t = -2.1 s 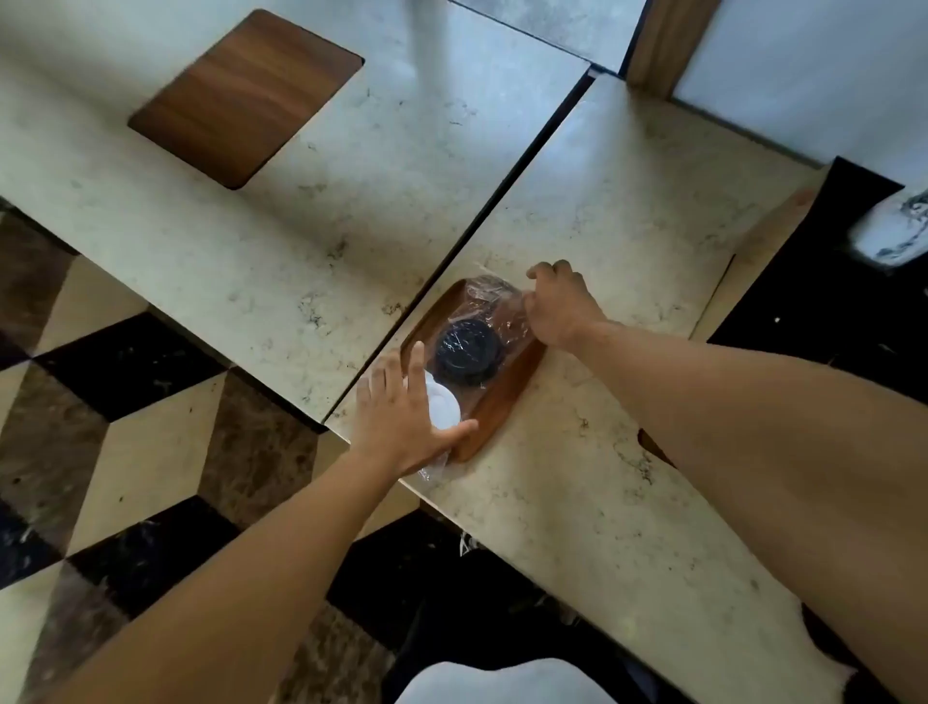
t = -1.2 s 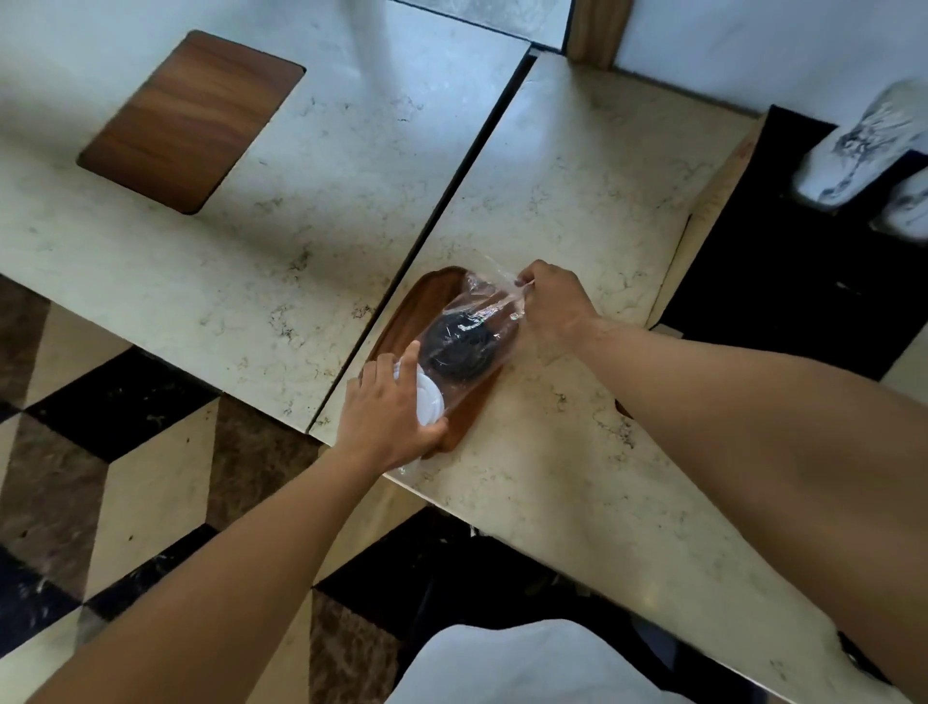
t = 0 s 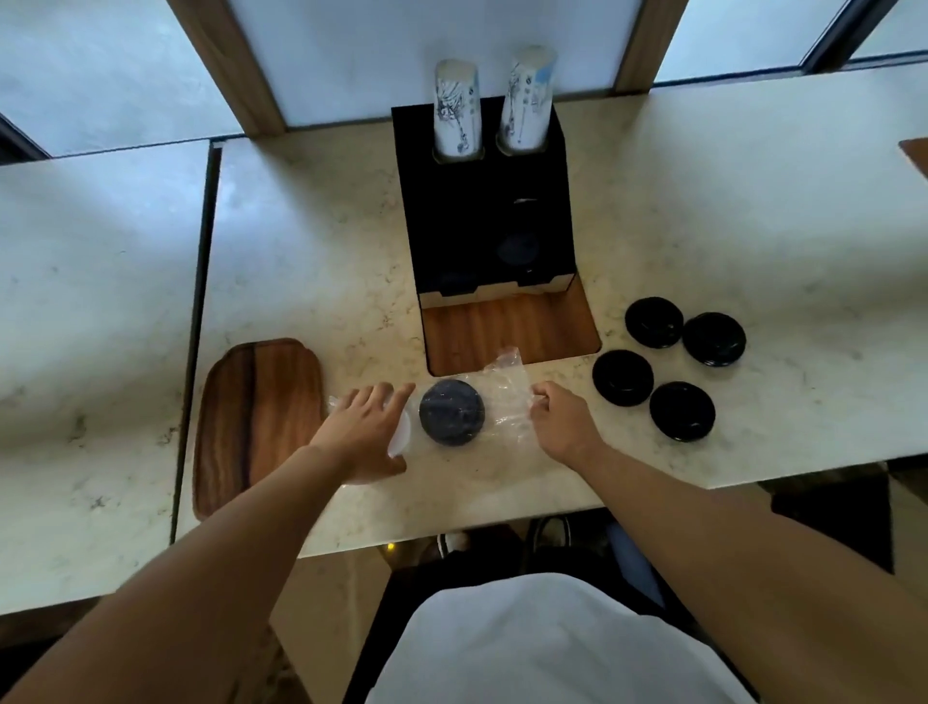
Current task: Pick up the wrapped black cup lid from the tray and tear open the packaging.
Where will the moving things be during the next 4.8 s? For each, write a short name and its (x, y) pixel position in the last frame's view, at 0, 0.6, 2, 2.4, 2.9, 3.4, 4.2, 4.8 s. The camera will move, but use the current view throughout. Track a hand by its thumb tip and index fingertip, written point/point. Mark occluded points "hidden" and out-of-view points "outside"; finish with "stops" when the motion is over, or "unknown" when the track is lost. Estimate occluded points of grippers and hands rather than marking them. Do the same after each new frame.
clear plastic bag: (450, 408) (449, 413) (434, 423) (436, 423) (468, 417) (471, 415) (463, 414) (442, 416)
black cup lid: (451, 412) (450, 415) (473, 421) (472, 422) (472, 424) (473, 422) (464, 419) (448, 420)
white cup lid: (390, 431) (388, 437) (364, 438) stops
left hand: (407, 465)/(409, 381) (409, 473)/(409, 383) (504, 432)/(471, 370) (504, 433)/(470, 373) (504, 434)/(470, 372) (505, 433)/(471, 371) (496, 443)/(463, 366) (454, 457)/(417, 396)
right hand: (538, 400)/(534, 387) (531, 404)/(532, 391) (495, 385)/(512, 399) (507, 390)/(516, 401) (541, 382)/(547, 391) (556, 377)/(560, 373) (527, 392)/(512, 390) (478, 404)/(479, 403)

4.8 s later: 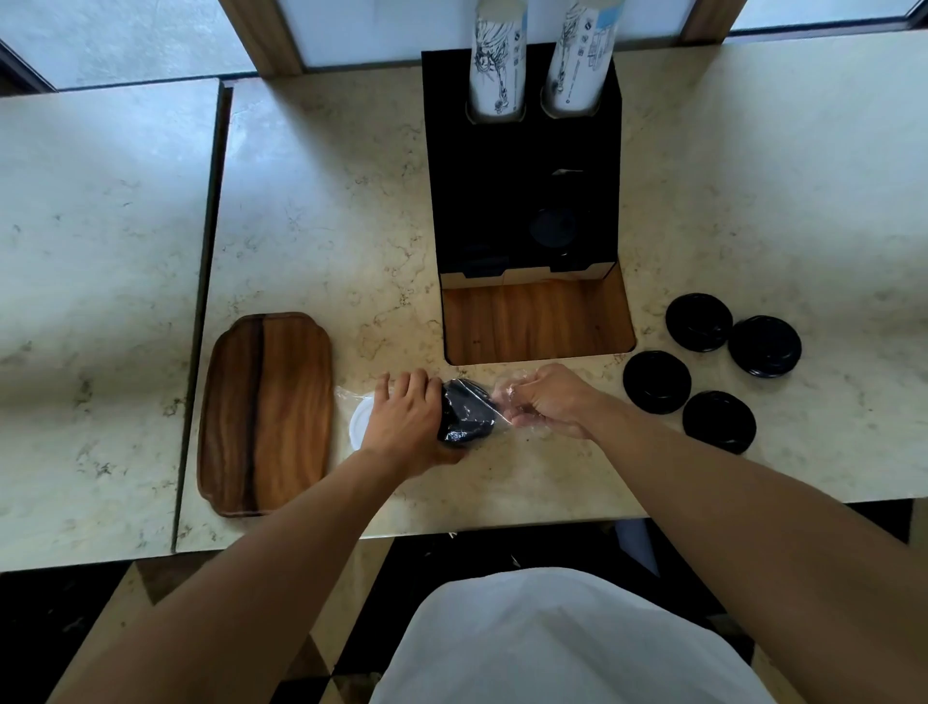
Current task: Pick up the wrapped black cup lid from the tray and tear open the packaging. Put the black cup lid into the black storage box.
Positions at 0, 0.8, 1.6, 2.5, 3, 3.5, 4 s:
clear plastic bag: (457, 411) (448, 416) (460, 400) (469, 397) (471, 390) (475, 383) (475, 374)
black cup lid: (463, 411) (462, 413) (541, 388) (579, 282) (573, 216) (557, 213) (555, 222)
left hand: (467, 455)/(431, 385) (469, 457)/(430, 391) (470, 445)/(434, 385) (467, 441)/(442, 363) (477, 433)/(446, 354) (473, 417)/(445, 346) (473, 408)/(445, 338)
right hand: (496, 401)/(497, 399) (476, 415)/(487, 419) (567, 378)/(564, 384) (609, 279)/(609, 290) (594, 210)/(606, 215) (589, 201)/(586, 210) (581, 221)/(586, 212)

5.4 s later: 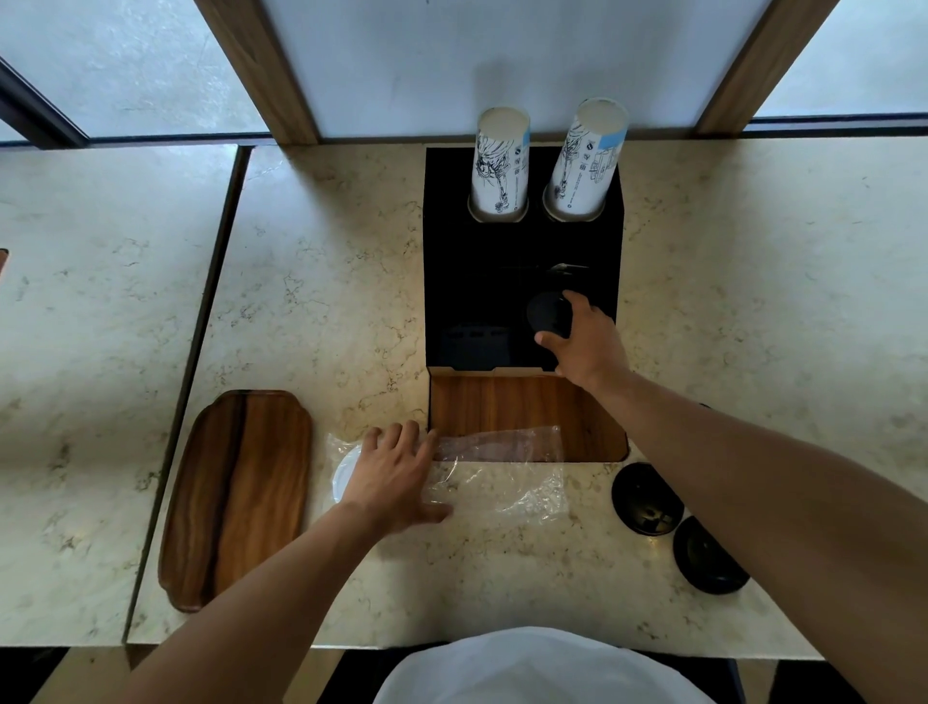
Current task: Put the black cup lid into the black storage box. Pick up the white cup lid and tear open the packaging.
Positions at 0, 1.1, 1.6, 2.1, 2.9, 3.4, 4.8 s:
clear plastic bag: (455, 473) (450, 472) (437, 476) (440, 482) (442, 492) (441, 494) (434, 511)
white cup lid: (351, 475) hidden (389, 458) (391, 463) (414, 471) (417, 469) (454, 478)
left hand: (452, 509)/(430, 428) (432, 523)/(403, 421) (384, 539)/(373, 428) (375, 539)/(360, 436) (375, 533)/(366, 465) (388, 552)/(369, 461) (340, 526)/(356, 480)
right hand: (538, 338)/(568, 291) (559, 445)/(544, 445) (493, 474)/(478, 461) (449, 504)/(425, 478) (424, 479)/(414, 493) (422, 484)/(413, 487) (480, 505)/(466, 503)

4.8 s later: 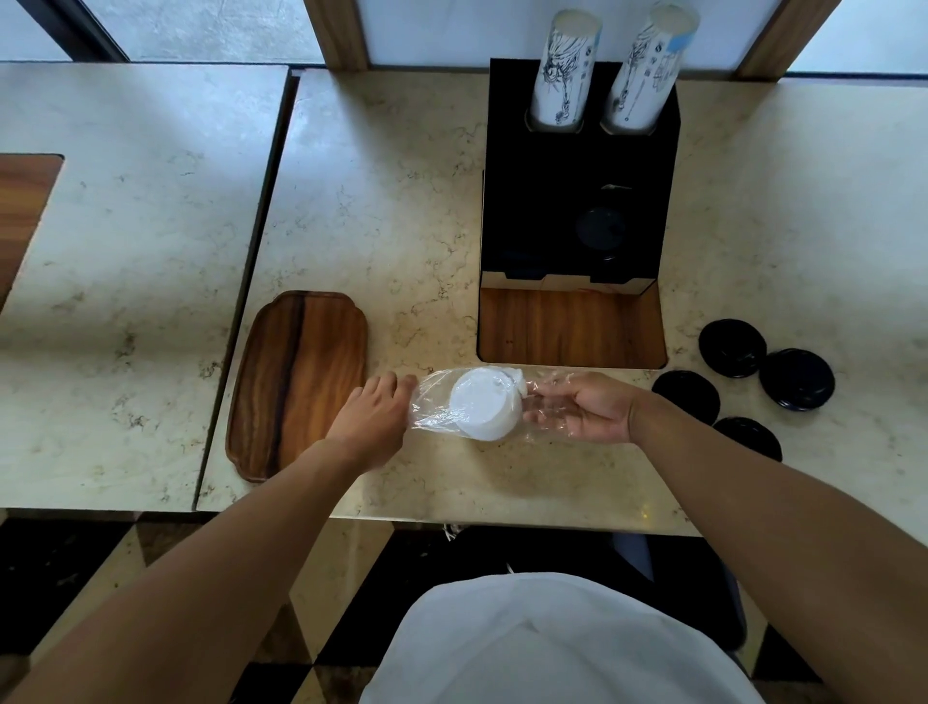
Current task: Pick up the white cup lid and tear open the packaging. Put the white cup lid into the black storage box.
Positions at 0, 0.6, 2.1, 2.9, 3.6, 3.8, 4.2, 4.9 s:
clear plastic bag: (486, 404) (466, 405) (489, 409) (507, 413) (417, 428) (414, 423) (429, 387) (429, 387)
white cup lid: (486, 404) (491, 408) (567, 407) (584, 362) (532, 357) (512, 364) (503, 361) (523, 289)
left hand: (395, 416)/(409, 377) (460, 445)/(438, 351) (497, 444)/(467, 377) (517, 439)/(502, 378) (437, 391)/(379, 382) (427, 393)/(375, 390) (430, 357)/(412, 378) (494, 287)/(491, 292)
right hand: (533, 393)/(517, 396) (514, 389)/(509, 403) (591, 392)/(591, 401) (618, 361)/(607, 376) (558, 356)/(555, 370) (536, 363)/(536, 376) (529, 361)/(531, 374) (550, 290)/(559, 291)

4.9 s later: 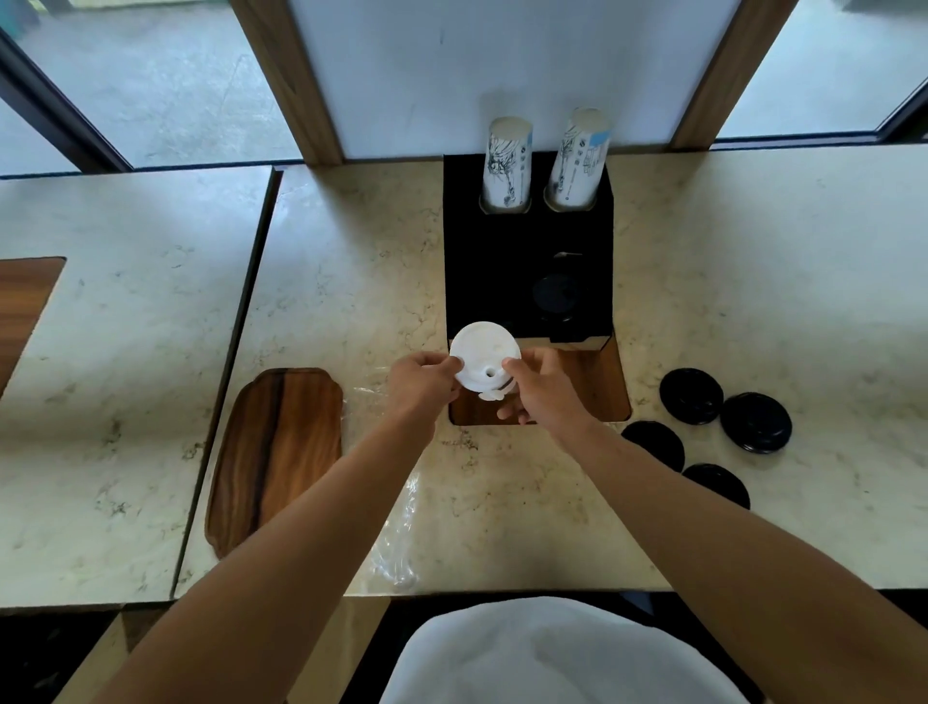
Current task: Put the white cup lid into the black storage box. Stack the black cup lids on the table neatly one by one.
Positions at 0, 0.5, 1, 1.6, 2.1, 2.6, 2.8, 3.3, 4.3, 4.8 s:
white cup lid: (484, 357) (487, 303) (484, 301) (484, 306) (490, 302) (485, 308) stops
black cup lid: (652, 447) (652, 447) (652, 447) (652, 447) (652, 447) (652, 447) (652, 447) (644, 452) (616, 442) (606, 437)
left hand: (455, 359)/(453, 363) (458, 300)/(458, 297) (460, 285)/(468, 299) (456, 261)/(476, 294) (474, 254)/(471, 290) (540, 354)/(534, 356) (572, 398)/(566, 395) (608, 444)/(600, 435) (604, 427)/(606, 428) (596, 422)/(596, 420)
right hand: (506, 358)/(517, 357) (508, 304)/(512, 322) (499, 301)/(513, 299) (492, 316)/(510, 302) (490, 307)/(510, 299) (596, 382)/(604, 372) (640, 429)/(654, 418) (635, 477)/(655, 444) (651, 480)/(702, 454) (679, 501)/(723, 458)

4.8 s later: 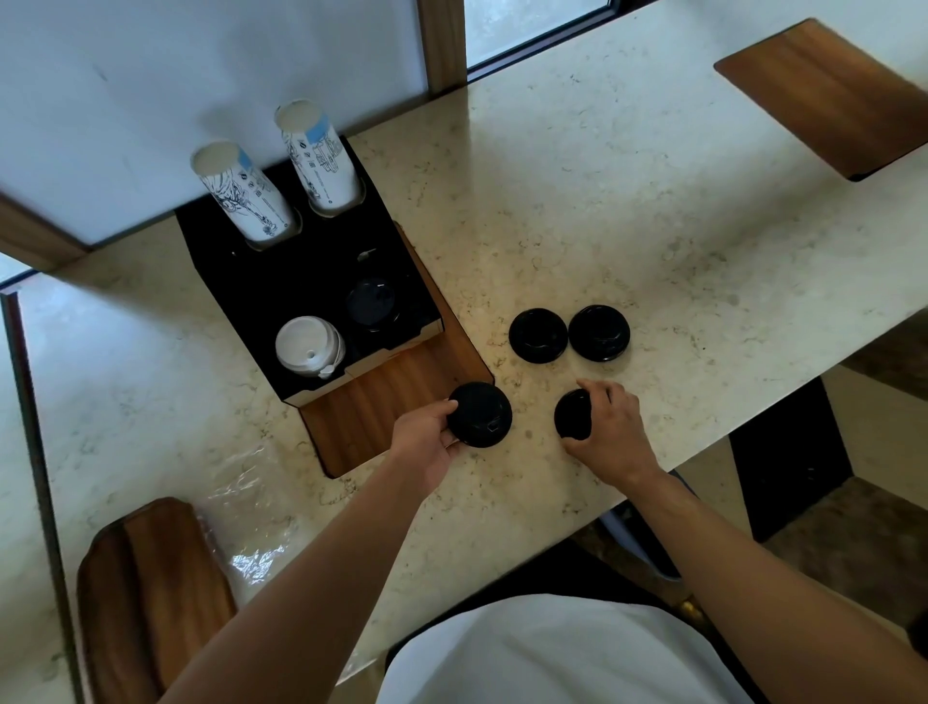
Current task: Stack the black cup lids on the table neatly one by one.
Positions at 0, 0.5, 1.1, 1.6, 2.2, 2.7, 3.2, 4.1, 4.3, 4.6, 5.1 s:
black cup lid: (478, 414) (468, 418) (464, 435) (454, 439) (463, 389) (466, 374) (463, 384) (473, 391) (487, 384) (500, 380) (511, 371)
black cup lid: (583, 415) (502, 402) (475, 420) (465, 424) (465, 392) (464, 384) (463, 389) (473, 390) (485, 387) (494, 388) (502, 383)
black cup lid: (538, 335) (538, 335) (538, 335) (538, 335) (538, 335) (533, 337) (473, 375) (476, 387) (486, 385) (493, 386) (501, 381)
left hand: (457, 410)/(458, 406) (460, 410)/(472, 405) (452, 406)/(462, 408) (444, 407)/(456, 410) (451, 384)/(452, 383) (443, 378)/(444, 376) (446, 382)/(461, 378) (461, 383)/(468, 382) (461, 382)/(470, 380) (468, 381)/(479, 379) (479, 379)/(489, 379)
right hand: (562, 439)/(583, 381) (476, 426)/(509, 361) (452, 452)/(485, 382) (464, 461)/(484, 396) (537, 377)/(541, 335) (530, 358)/(532, 309) (463, 395)/(483, 350) (461, 406)/(482, 366) (485, 377)/(498, 355) (514, 371)/(509, 359) (521, 370)/(519, 357)

